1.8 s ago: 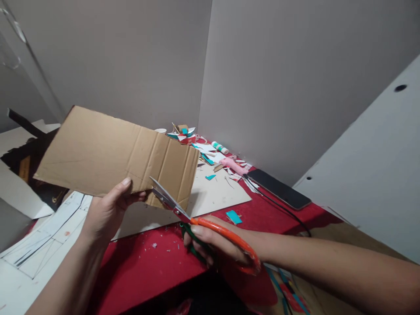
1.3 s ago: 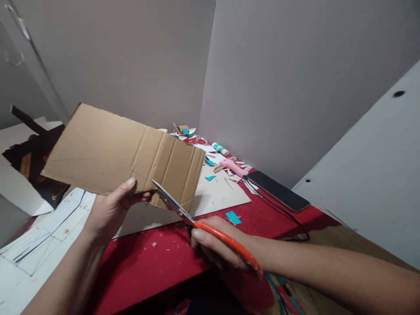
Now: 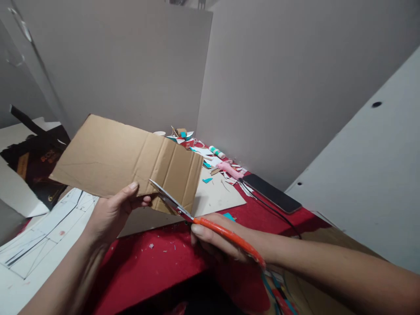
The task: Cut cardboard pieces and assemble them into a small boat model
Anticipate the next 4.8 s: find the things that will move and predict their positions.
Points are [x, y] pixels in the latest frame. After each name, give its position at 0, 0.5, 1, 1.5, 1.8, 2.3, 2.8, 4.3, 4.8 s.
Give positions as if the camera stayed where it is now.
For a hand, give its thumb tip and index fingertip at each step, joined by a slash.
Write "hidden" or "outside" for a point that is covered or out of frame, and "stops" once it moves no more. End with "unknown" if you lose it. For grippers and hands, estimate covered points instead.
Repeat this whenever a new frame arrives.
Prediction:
large brown cardboard sheet: [128, 163] [133, 164] [137, 168] [141, 170] [142, 169] [144, 169] [143, 170] stops
left hand: [142, 184]/[146, 188] [144, 186]/[148, 189] [145, 188]/[150, 193] [153, 190]/[155, 192] [151, 192]/[155, 192] [145, 185]/[146, 180] [143, 185]/[131, 167] stops
right hand: [193, 228]/[202, 252] [195, 232]/[213, 249] [196, 232]/[211, 251] [193, 226]/[205, 250] [193, 228]/[209, 249] [195, 229]/[213, 246] [195, 228]/[205, 251] [198, 234]/[207, 248] [200, 225]/[202, 253]

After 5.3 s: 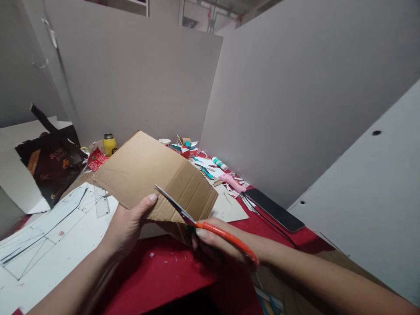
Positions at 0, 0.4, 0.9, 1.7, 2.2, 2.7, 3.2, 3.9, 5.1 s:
large brown cardboard sheet: [154, 179] [157, 179] [160, 178] stops
left hand: [154, 195]/[144, 178] [155, 196]/[145, 177] [159, 197]/[149, 178] [151, 193]/[138, 172] [151, 194]/[141, 173] [153, 197]/[143, 176] [146, 190]/[137, 171] [147, 194]/[139, 174] [141, 191]/[135, 171]
right hand: [199, 230]/[199, 256] [199, 229]/[206, 259] [202, 230]/[223, 261] [204, 237]/[212, 260] [202, 237]/[221, 251] [197, 239]/[211, 258] [198, 237]/[212, 258] [196, 239]/[218, 257] [187, 244]/[212, 256]

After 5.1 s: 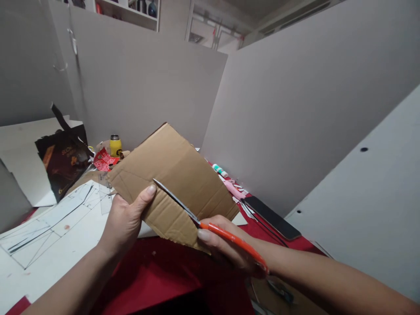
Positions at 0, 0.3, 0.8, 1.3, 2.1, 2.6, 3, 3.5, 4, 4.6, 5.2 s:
orange and green handled scissors: [206, 226] [209, 225] [209, 221] [209, 216] [212, 205] [214, 208] [211, 211] [208, 208] [201, 206] stops
large brown cardboard sheet: [172, 179] [175, 178] [176, 174] [175, 170] [180, 163] stops
leaf-shaped cardboard piece: hidden [172, 222] [171, 227] [171, 230] [174, 219] [175, 226] [173, 224] [177, 233] [180, 230] [189, 244] [198, 236]
left hand: [153, 187]/[146, 170] [152, 187]/[146, 168] [151, 187]/[148, 169] [152, 188]/[149, 169] [145, 181]/[154, 189] [146, 182]/[154, 192] [140, 179]/[151, 186] [142, 182]/[144, 200] [139, 180]/[151, 184] [147, 185]/[151, 202] [136, 178]/[150, 178]
right hand: [196, 237]/[216, 252] [202, 235]/[220, 250] [200, 224]/[216, 249] [199, 219]/[221, 240] [204, 209]/[221, 230] [201, 215]/[226, 231] [200, 221]/[219, 235] [195, 224]/[223, 227] [189, 218]/[216, 225] [192, 223]/[211, 224] [188, 223]/[203, 222]

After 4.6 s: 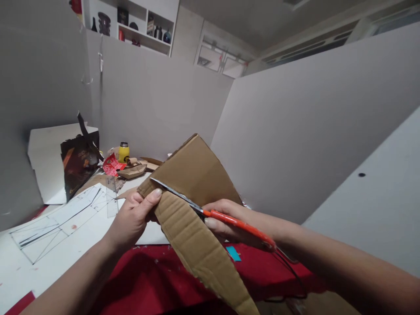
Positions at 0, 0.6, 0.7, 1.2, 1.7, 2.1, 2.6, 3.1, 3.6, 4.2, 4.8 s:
orange and green handled scissors: [211, 214] [211, 212] [212, 212] [213, 213] [208, 209] [210, 211] [193, 200] [186, 181] [207, 172] [194, 195] [194, 224]
large brown cardboard sheet: [194, 172] [193, 170] [195, 170] [204, 171] [199, 167] [202, 170] [188, 162] [184, 187] stops
leaf-shaped cardboard piece: [198, 249] [207, 242] [209, 244] [199, 258] [196, 251] [189, 257] [178, 237] [160, 256] [152, 179] [138, 180] [125, 172]
left hand: [162, 189]/[163, 206] [152, 183]/[163, 184] [153, 183]/[164, 187] [157, 186]/[165, 195] [149, 183]/[160, 195] [149, 184]/[159, 197] [147, 176]/[152, 188] [166, 192]/[158, 206] [168, 193]/[168, 192] [167, 190]/[161, 189] [155, 181]/[147, 180]
right hand: [202, 228]/[218, 232] [197, 228]/[210, 230] [197, 230]/[209, 232] [201, 229]/[220, 227] [196, 226]/[210, 227] [195, 228]/[218, 228] [181, 209]/[201, 209] [171, 196]/[181, 200] [189, 171]/[188, 179] [181, 195]/[183, 207] [188, 233]/[187, 233]

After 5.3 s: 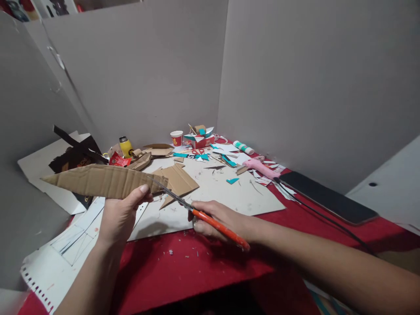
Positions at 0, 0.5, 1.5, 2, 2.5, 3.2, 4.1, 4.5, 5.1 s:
leaf-shaped cardboard piece: [105, 180] [109, 182] [110, 182] [112, 181] [113, 180] [121, 183] [121, 183] [128, 187] [126, 186]
left hand: [147, 185]/[144, 189] [149, 187]/[145, 189] [149, 189]/[144, 188] [151, 190]/[148, 189] [151, 190]/[147, 189] [159, 193]/[154, 191] [147, 183]/[138, 174] [154, 187]/[144, 175] [148, 184]/[139, 173]
right hand: [189, 228]/[198, 226] [189, 233]/[196, 229] [190, 233]/[198, 230] [190, 234]/[203, 231] [190, 229]/[204, 232] [191, 229]/[204, 230] [188, 231]/[203, 233] stops

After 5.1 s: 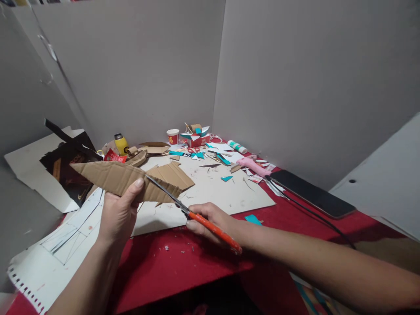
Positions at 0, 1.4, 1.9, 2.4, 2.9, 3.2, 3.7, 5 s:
orange and green handled scissors: [193, 215] [199, 215] [195, 217] [198, 218] [197, 218] [196, 217] [195, 217] [192, 225]
leaf-shaped cardboard piece: [123, 181] [132, 186] [129, 187] [135, 190] [143, 195] [143, 194] [149, 198] [110, 172]
left hand: [145, 180]/[136, 169] [150, 185]/[147, 172] [141, 180]/[135, 168] [146, 184]/[140, 174] [156, 189]/[150, 175] [150, 184]/[148, 174] [153, 185]/[152, 179] [96, 165]/[95, 163]

